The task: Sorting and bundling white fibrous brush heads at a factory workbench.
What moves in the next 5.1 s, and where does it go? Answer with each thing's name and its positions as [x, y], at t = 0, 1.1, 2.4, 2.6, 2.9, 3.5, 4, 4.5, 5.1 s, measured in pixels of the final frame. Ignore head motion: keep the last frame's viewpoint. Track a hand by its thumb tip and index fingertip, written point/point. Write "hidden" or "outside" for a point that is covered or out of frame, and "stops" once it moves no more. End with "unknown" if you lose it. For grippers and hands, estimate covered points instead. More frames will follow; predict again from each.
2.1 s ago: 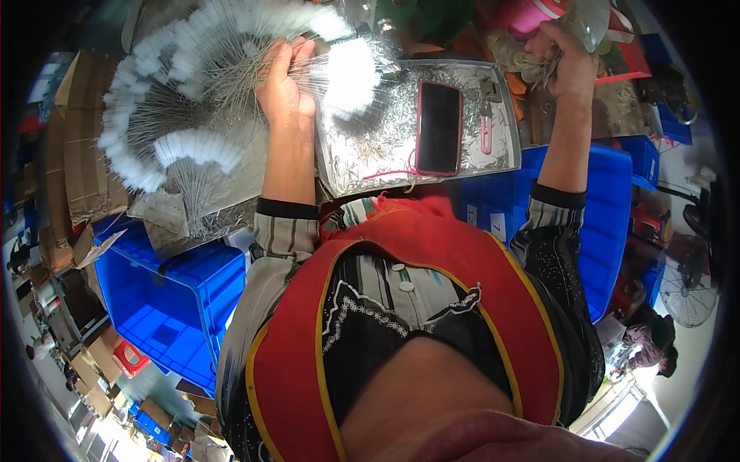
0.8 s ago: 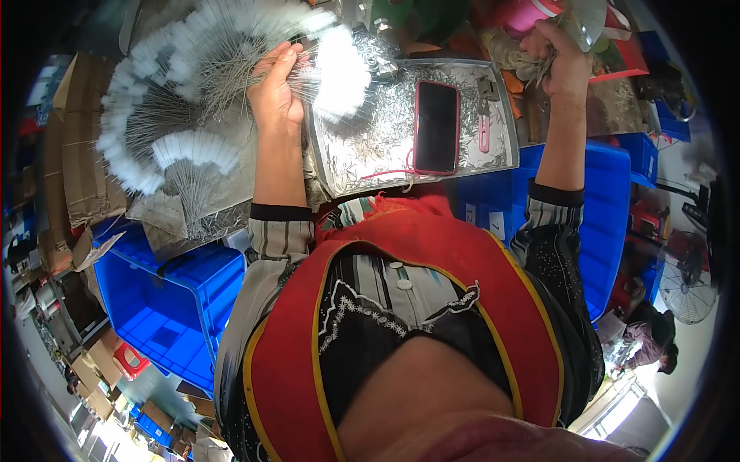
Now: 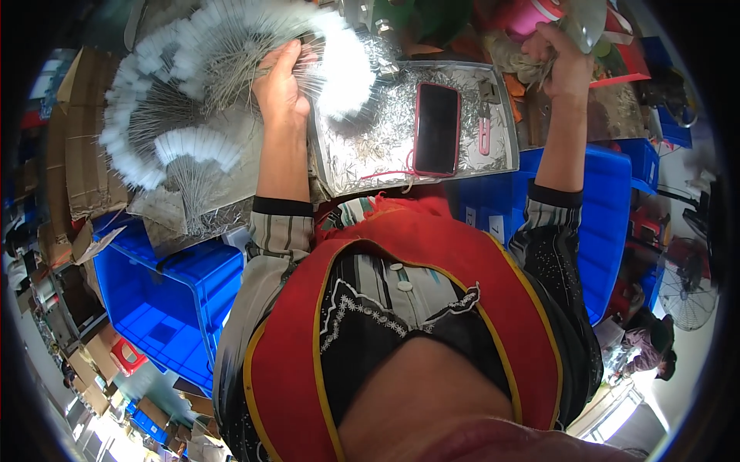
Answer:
left hand: [298, 45]/[295, 44] [285, 47]/[284, 46] [291, 44]/[292, 39] [286, 45]/[287, 40] [285, 41]/[285, 37] [280, 40]/[281, 36] [281, 37]/[282, 35] [305, 47]/[300, 39] [300, 49]/[292, 44]

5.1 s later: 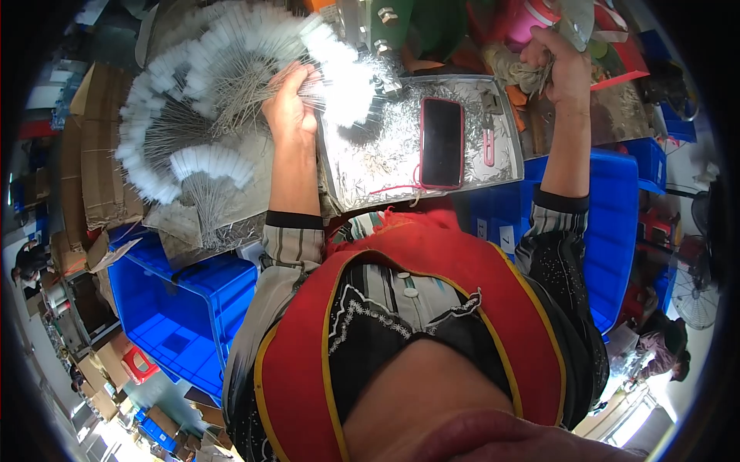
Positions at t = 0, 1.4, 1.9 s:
red machine handwheel with taped rim: [563, 17] outside outside

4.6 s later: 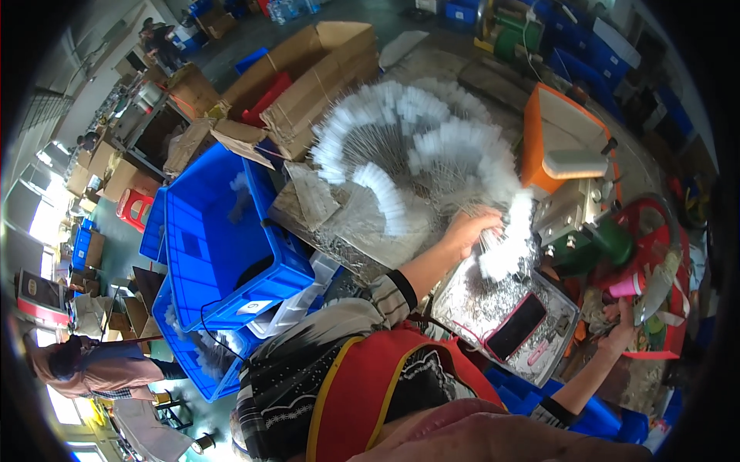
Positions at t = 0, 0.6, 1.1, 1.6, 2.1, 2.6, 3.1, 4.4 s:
red machine handwheel with taped rim: [647, 266] [649, 271] [644, 276] [639, 276] [644, 278] [641, 279] [646, 278] [639, 279]
right hand: [625, 296]/[619, 308] [626, 291]/[622, 301] [624, 289]/[620, 300] [611, 292]/[607, 297] [624, 290]/[618, 298] [612, 293]/[608, 297] [629, 285]/[625, 299] [614, 293]/[609, 296]

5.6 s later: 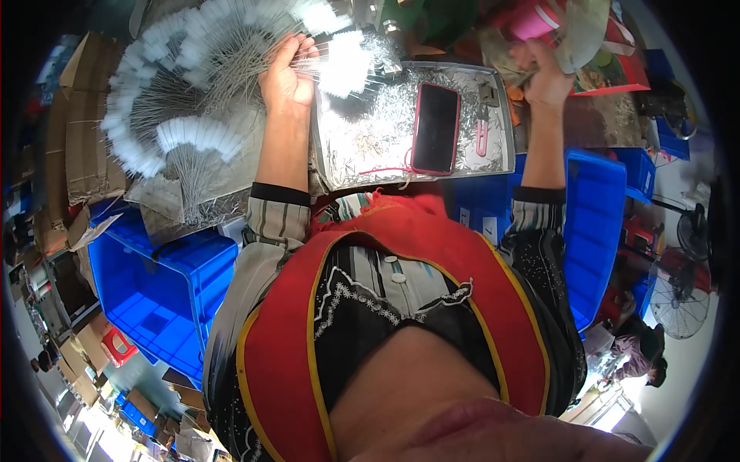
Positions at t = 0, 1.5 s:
right hand: [533, 42]/[530, 49] [550, 27]/[554, 42]

